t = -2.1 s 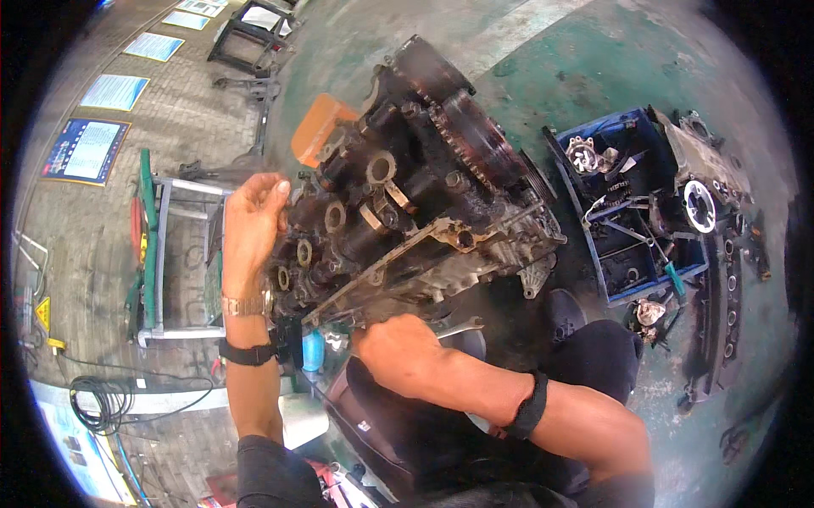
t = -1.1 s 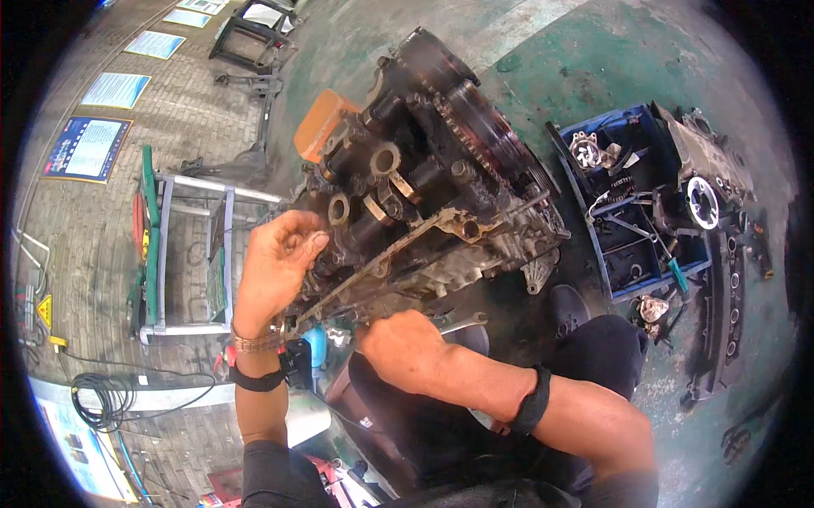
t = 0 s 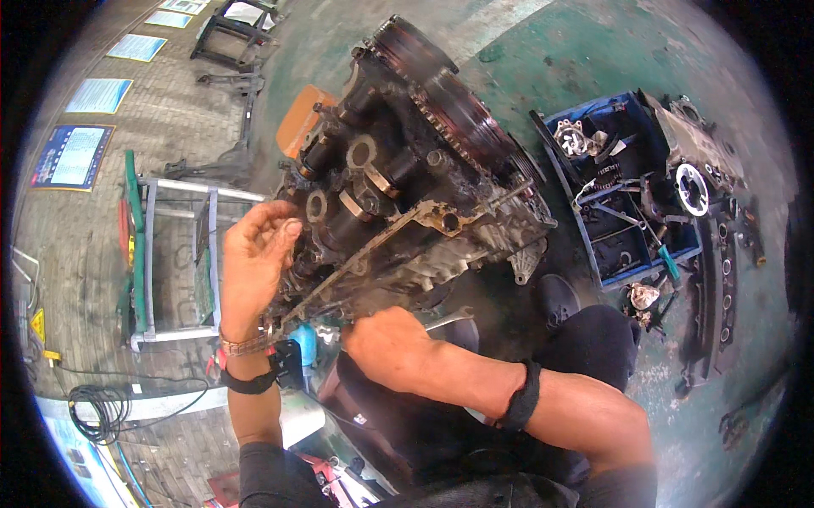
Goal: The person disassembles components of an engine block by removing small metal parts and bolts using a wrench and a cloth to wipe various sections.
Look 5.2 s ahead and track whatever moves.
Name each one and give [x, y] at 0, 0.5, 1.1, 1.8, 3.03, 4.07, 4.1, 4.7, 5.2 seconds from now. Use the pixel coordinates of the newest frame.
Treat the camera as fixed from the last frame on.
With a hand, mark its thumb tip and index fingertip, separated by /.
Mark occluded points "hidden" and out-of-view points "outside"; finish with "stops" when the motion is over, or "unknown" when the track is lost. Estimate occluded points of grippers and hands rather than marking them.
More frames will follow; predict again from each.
silver combination wrench: [444, 320] [444, 323] [447, 320] [444, 320] hidden [417, 345] [419, 341] [422, 318] [423, 289]
small crumpled dirty cloth: hidden hidden hidden hidden [337, 332] [336, 290] [315, 283] [422, 320] [429, 330]
left hand: [299, 225]/[296, 215] [302, 230]/[297, 220] [317, 261]/[314, 248] [315, 259]/[312, 253] [318, 253]/[315, 247] [319, 292]/[311, 274] [302, 288]/[298, 273] [414, 339]/[411, 313] [416, 356]/[419, 315]
right hand: [368, 352]/[369, 349] [369, 353]/[369, 347] [369, 351]/[371, 346] [370, 354]/[368, 349] [352, 334]/[364, 327] [378, 270]/[374, 265] [385, 258]/[377, 260] [411, 202]/[389, 241] [451, 157]/[387, 179]

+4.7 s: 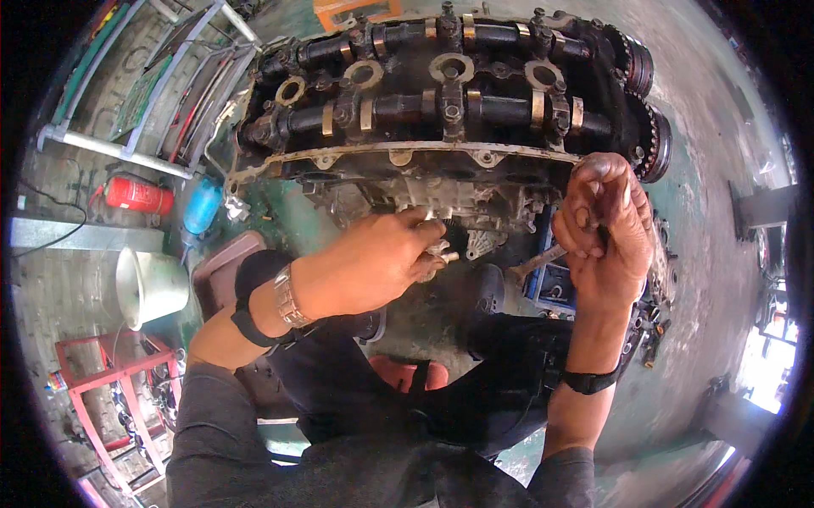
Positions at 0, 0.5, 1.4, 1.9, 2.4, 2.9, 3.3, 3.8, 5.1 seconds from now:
silver combination wrench: [555, 253] [561, 227] [501, 215] [479, 211] [418, 201] [463, 207] [542, 169] [495, 193] [545, 167]
small crumpled dirty cloth: [438, 246] [439, 256] [441, 274] stops
left hand: [432, 263]/[437, 234] [462, 285]/[476, 242] [428, 99]/[444, 92] [423, 127]/[444, 117] [427, 121]/[441, 117] [448, 119]/[443, 118] [450, 111]/[435, 109] [453, 110]/[440, 108] [438, 111]/[431, 111]
right hand: [645, 174]/[577, 171] [674, 177]/[636, 144] [515, 262]/[508, 206] [485, 249]/[487, 194] [394, 239]/[416, 193] [457, 241]/[460, 202] [602, 185]/[575, 168] [509, 254]/[511, 229] [598, 183]/[570, 166]

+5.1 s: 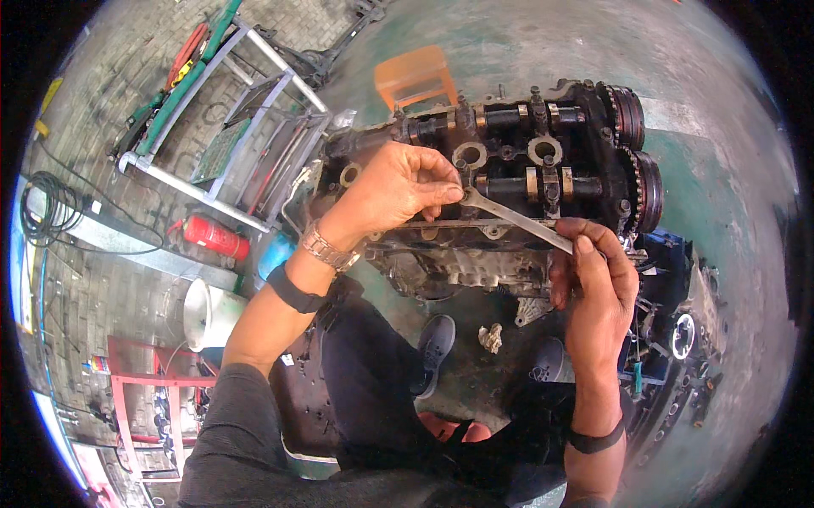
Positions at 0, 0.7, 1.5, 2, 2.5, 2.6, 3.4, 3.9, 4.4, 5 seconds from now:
silver combination wrench: [539, 231] [466, 274] [529, 238] [531, 249] [443, 270] [442, 269] [544, 247] [527, 256] [450, 270] [515, 252]
right hand: [585, 239]/[562, 228] [455, 333]/[464, 300] [559, 252]/[545, 244] [558, 268]/[546, 251] [431, 313]/[445, 275] [428, 313]/[439, 281] [576, 253]/[558, 242] [556, 276]/[540, 261] [443, 322]/[451, 287] [534, 267]/[521, 256]

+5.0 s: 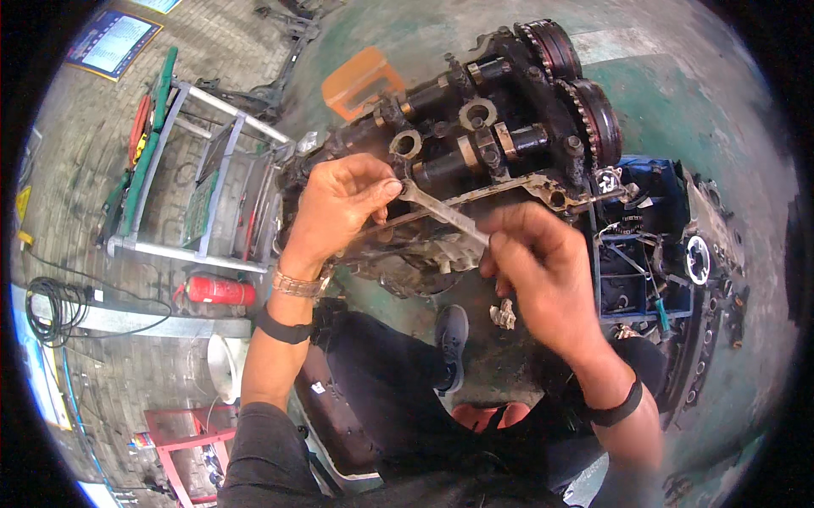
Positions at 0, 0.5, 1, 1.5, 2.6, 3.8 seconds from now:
silver combination wrench: [473, 230] [479, 239] [438, 266] [434, 265] [399, 254] [430, 264]
left hand: [399, 187]/[394, 185] [399, 190]/[394, 187] [398, 176]/[395, 172] [390, 178]/[390, 168] [378, 166]/[376, 156] [366, 154]/[363, 143]
right hand: [498, 240]/[482, 232] [510, 251]/[492, 239] [453, 296]/[452, 254] [446, 288]/[447, 248] [410, 290]/[419, 263] [438, 315]/[431, 306]

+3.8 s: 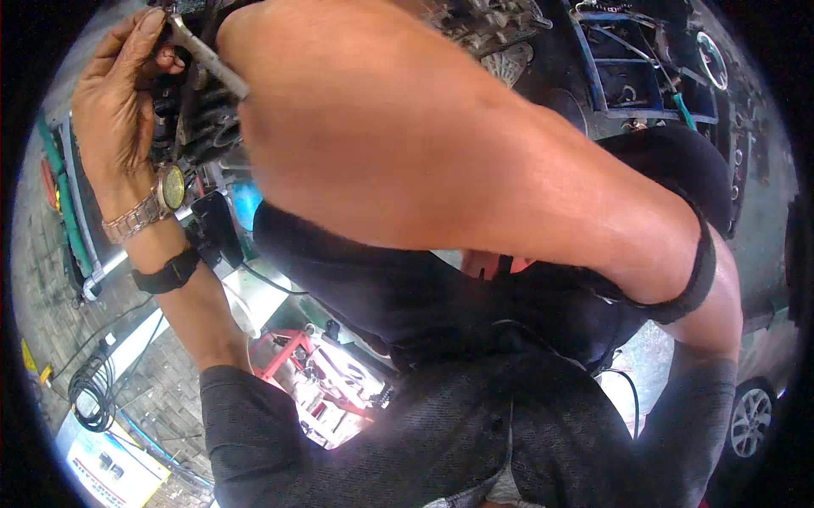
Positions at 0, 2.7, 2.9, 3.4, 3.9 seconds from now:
silver combination wrench: [229, 79] [228, 109] [222, 110] [218, 103] outside
left hand: [150, 25]/[152, 18] [168, 20]/[175, 11] [166, 19]/[171, 11] [167, 19]/[175, 12] [171, 7]/[175, 4]
right hand: [287, 153]/[284, 143] [253, 140]/[263, 114] [249, 142]/[259, 116] [250, 124]/[257, 99] outside

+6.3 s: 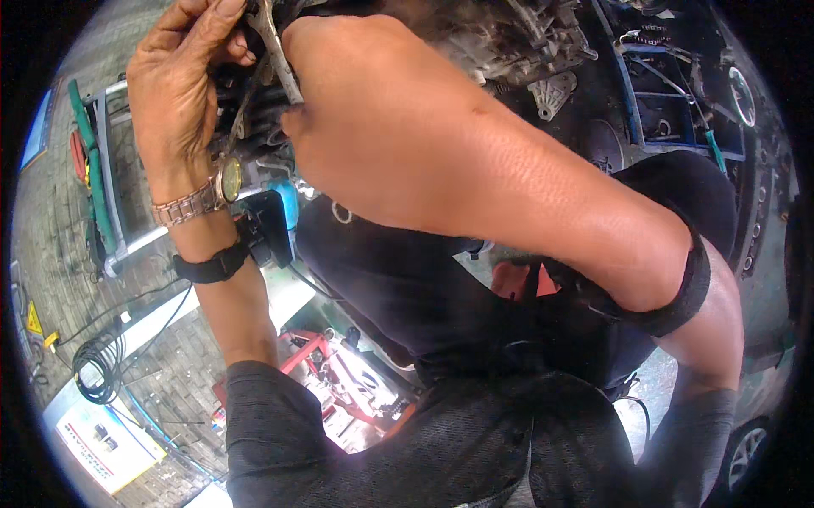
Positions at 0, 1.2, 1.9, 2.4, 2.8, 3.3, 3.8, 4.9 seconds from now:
silver combination wrench: [291, 89] [266, 52] [286, 94] [304, 28] [376, 53] [265, 82] [264, 11] [275, 41]
dark camshaft cap bolt: hidden hidden [263, 8] [253, 6] [260, 4] [247, 4] hidden [247, 23]
left hand: [221, 9]/[224, 5] [224, 15]/[223, 6] [253, 10]/[247, 4] [252, 14]/[246, 7] [253, 9]/[251, 4] [238, 6]/[234, 3] [222, 17]/[221, 15] [241, 31]/[234, 30]
right hand: [338, 137]/[346, 142] [300, 133]/[303, 91] [307, 121]/[314, 98] [318, 42]/[326, 35] [350, 42]/[347, 31] [274, 103]/[294, 89] [318, 44]/[327, 50] [295, 60]/[313, 42]

